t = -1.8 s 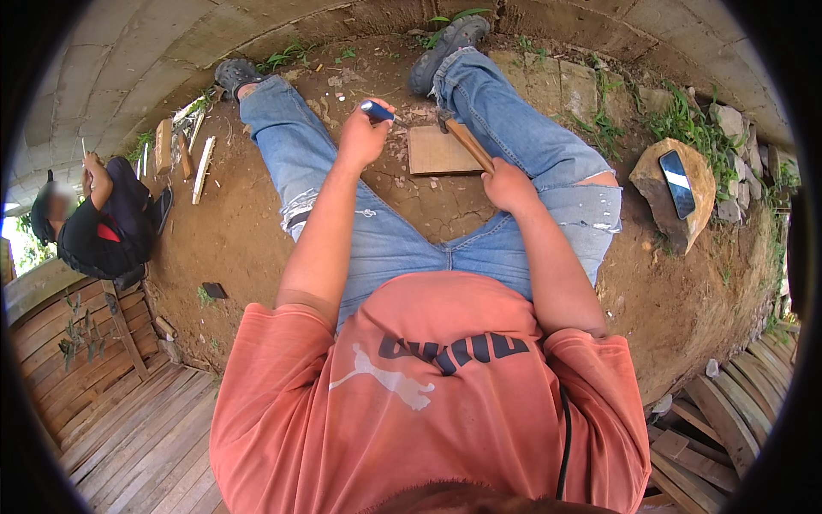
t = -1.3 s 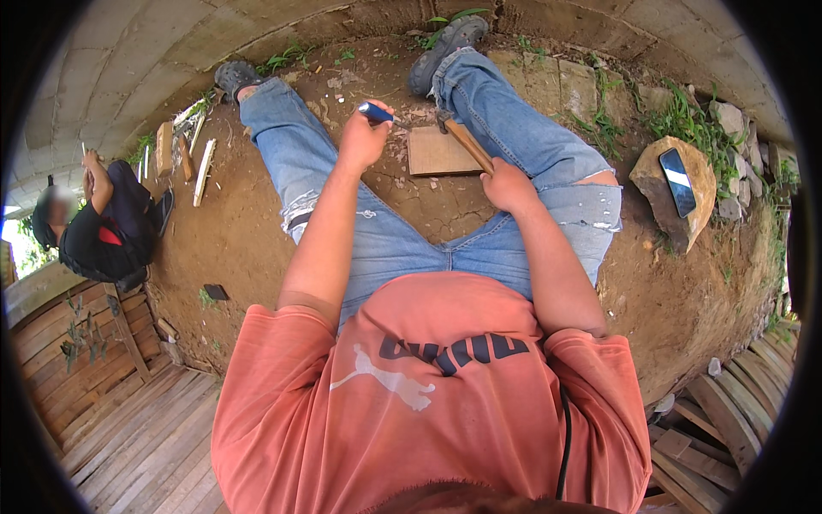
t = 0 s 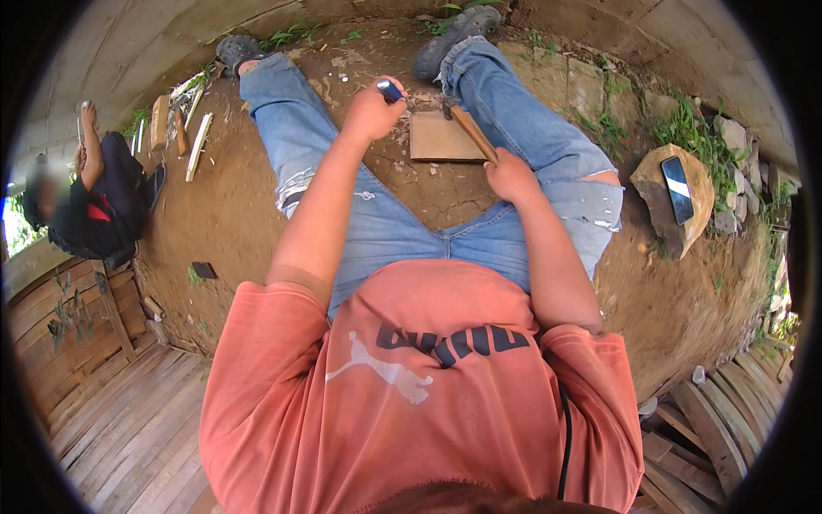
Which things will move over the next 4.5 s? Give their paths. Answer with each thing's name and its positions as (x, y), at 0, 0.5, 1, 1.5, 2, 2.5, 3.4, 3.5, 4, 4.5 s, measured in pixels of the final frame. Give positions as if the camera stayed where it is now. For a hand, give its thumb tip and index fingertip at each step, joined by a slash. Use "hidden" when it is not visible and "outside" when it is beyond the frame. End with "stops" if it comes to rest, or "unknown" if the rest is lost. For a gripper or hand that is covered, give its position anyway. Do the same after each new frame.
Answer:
blue-handled chisel: (393, 94) (404, 89) (413, 86) (415, 86) (416, 87) (413, 86) (414, 82) (411, 81) (399, 83) (370, 91)
wooden-handled claw hammer: (474, 134) (477, 124) (454, 65) (444, 89) (448, 93) (446, 93) (447, 84) (452, 70) (478, 78) (478, 133)
left hand: (403, 102)/(398, 93) (411, 97)/(409, 91) (416, 96)/(415, 88) (418, 96)/(417, 87) (414, 96)/(417, 91) (415, 96)/(416, 91) (416, 92)/(416, 87) (416, 93)/(416, 88) (404, 92)/(404, 89) (385, 95)/(380, 88)
right hand: (488, 163)/(496, 159) (491, 155)/(500, 156) (486, 114)/(499, 110) (474, 124)/(492, 122) (478, 128)/(497, 127) (478, 128)/(497, 127) (475, 115)/(496, 117) (477, 112)/(496, 115) (494, 116)/(508, 127) (493, 158)/(503, 168)

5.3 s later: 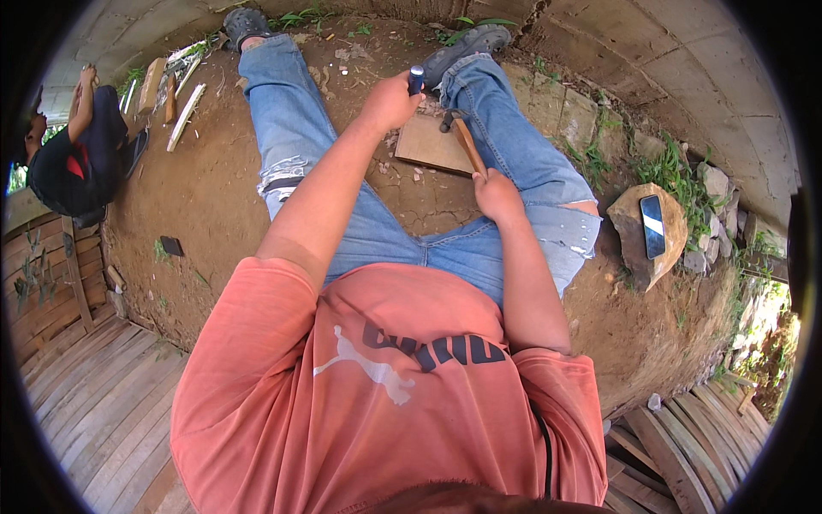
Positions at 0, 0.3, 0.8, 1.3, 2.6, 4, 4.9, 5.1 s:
blue-handled chisel: (416, 85) (418, 85) (419, 87) (432, 90) (433, 89) (424, 85) stops
wooden-handled claw hammer: (469, 146) (469, 146) (468, 146) (466, 137) (486, 107) (489, 107) (475, 116) (468, 121)

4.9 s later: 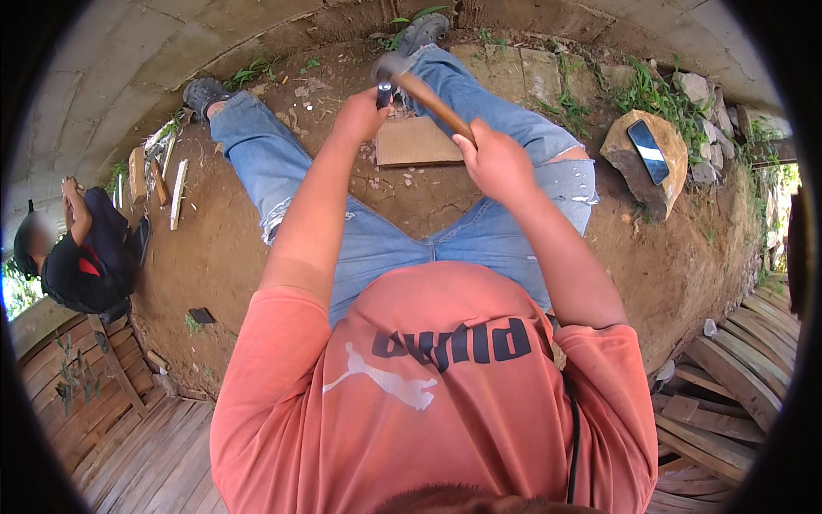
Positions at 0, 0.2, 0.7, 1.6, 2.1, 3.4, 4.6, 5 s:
blue-handled chisel: (384, 98) (381, 101) (442, 110) (339, 121) (344, 130) (359, 127) (372, 126) (368, 123)
wooden-handled claw hammer: (434, 105) (429, 112) (515, 107) (490, 108) (489, 108) (485, 111) (423, 139) (416, 145)
left hand: (389, 109)/(383, 100) (386, 110)/(379, 101) (423, 114)/(425, 112) (353, 120)/(346, 121) (362, 124)/(349, 127) (379, 123)/(363, 123) (384, 120)/(376, 118) (384, 123)/(374, 122)
right hand: (457, 133)/(475, 137) (456, 137)/(474, 141) (520, 138)/(516, 157) (500, 142)/(500, 160) (498, 142)/(499, 160) (495, 144)/(499, 164) (452, 168)/(470, 160) (450, 167)/(469, 161)

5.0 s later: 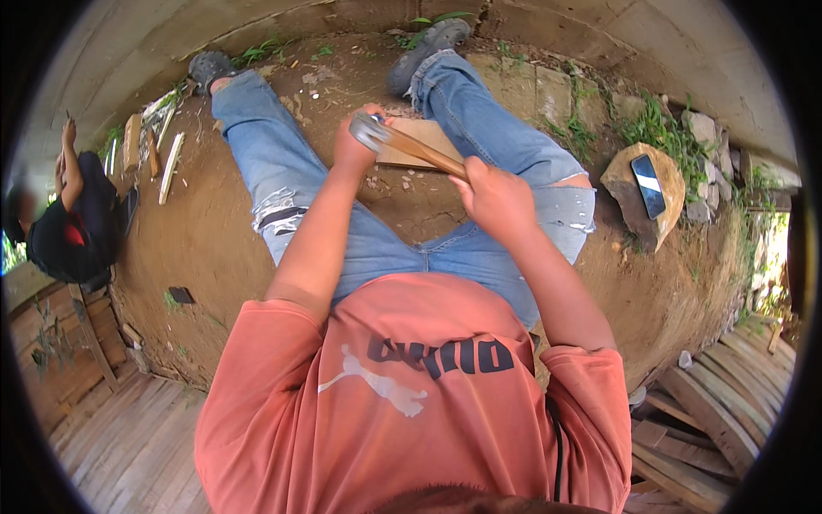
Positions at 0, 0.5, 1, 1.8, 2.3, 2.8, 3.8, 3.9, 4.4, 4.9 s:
blue-handled chisel: (376, 121) (360, 125) (372, 142) (391, 181) (391, 180) (375, 181) (374, 116) (378, 113) stops
wooden-handled claw hammer: (424, 152) (424, 141) (415, 122) (418, 138) (420, 139) (421, 139) (451, 127) stops
left hand: (393, 124)/(383, 121) (385, 125)/(372, 123) (385, 143)/(377, 132) (400, 188)/(392, 176) (390, 179)/(396, 169) (367, 176)/(375, 171) (382, 127)/(383, 118) stops
right hand: (455, 179)/(475, 176) (450, 176)/(471, 176) (426, 142)/(436, 148) (432, 160)/(441, 166) (433, 159)/(443, 166) (433, 160)/(442, 167) (467, 155)/(474, 170) (473, 158)/(479, 174) (468, 155)/(473, 169) (468, 156)/(471, 168)

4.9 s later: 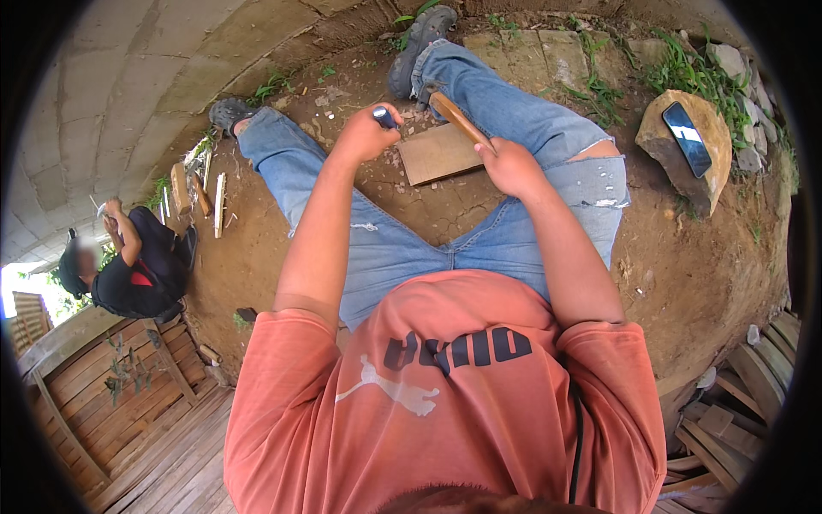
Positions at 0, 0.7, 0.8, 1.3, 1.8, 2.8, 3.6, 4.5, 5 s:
blue-handled chisel: (387, 121) (403, 116) (404, 115) (402, 115) (406, 111) (425, 171) (420, 182) (416, 178) (416, 175)
wooden-handled claw hammer: (461, 123) (467, 105) (467, 108) (463, 116) (467, 122) (543, 78) (521, 96) (485, 184) (488, 218)
left hand: (395, 136)/(396, 126) (412, 124)/(410, 114) (414, 126)/(412, 116) (411, 125)/(409, 119) (415, 123)/(412, 116) (420, 178)/(427, 177) (416, 190)/(427, 184) (416, 185)/(420, 179) (417, 180)/(419, 174)
right hand: (479, 146)/(490, 156) (483, 137)/(495, 151) (483, 147)/(497, 160) (485, 155)/(504, 161) (492, 150)/(510, 157) (549, 108)/(545, 129) (532, 133)/(541, 147) (520, 184)/(530, 179) (503, 202)/(519, 201)

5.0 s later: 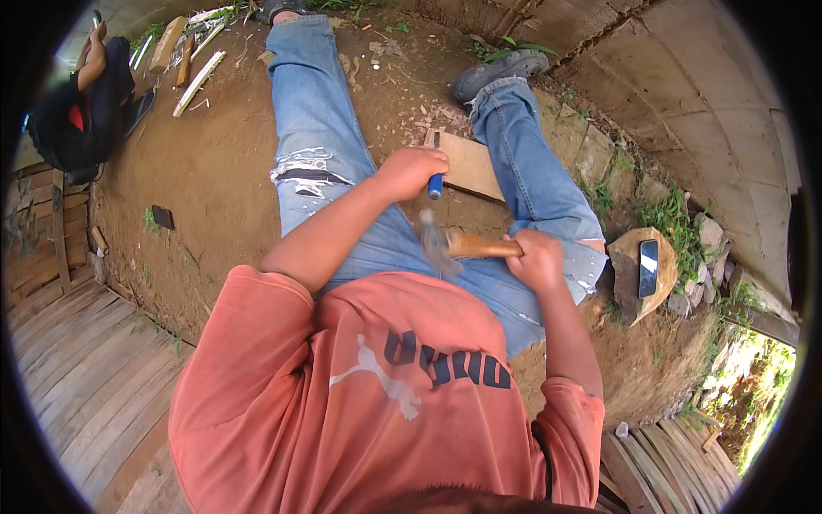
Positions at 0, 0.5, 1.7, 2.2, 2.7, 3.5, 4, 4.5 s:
blue-handled chisel: (435, 172) (433, 170) (373, 90) (425, 108) (437, 111) (415, 154) (423, 169) (423, 170)
wooden-handled claw hammer: (483, 247) (478, 231) (489, 196) (484, 158) (481, 158) (480, 156) (479, 158) hidden
left hand: (432, 177)/(439, 173) (434, 179)/(439, 173) (389, 88)/(383, 81) (437, 116)/(435, 107) (449, 120)/(451, 114) (420, 158)/(432, 152) (410, 176)/(433, 170) (412, 176)/(432, 172)
right hand: (503, 241)/(516, 247) (508, 243)/(515, 242) (511, 224)/(522, 227) (490, 188)/(495, 194) (478, 193)/(481, 194) (488, 184)/(491, 190) (487, 184)/(490, 190) unknown

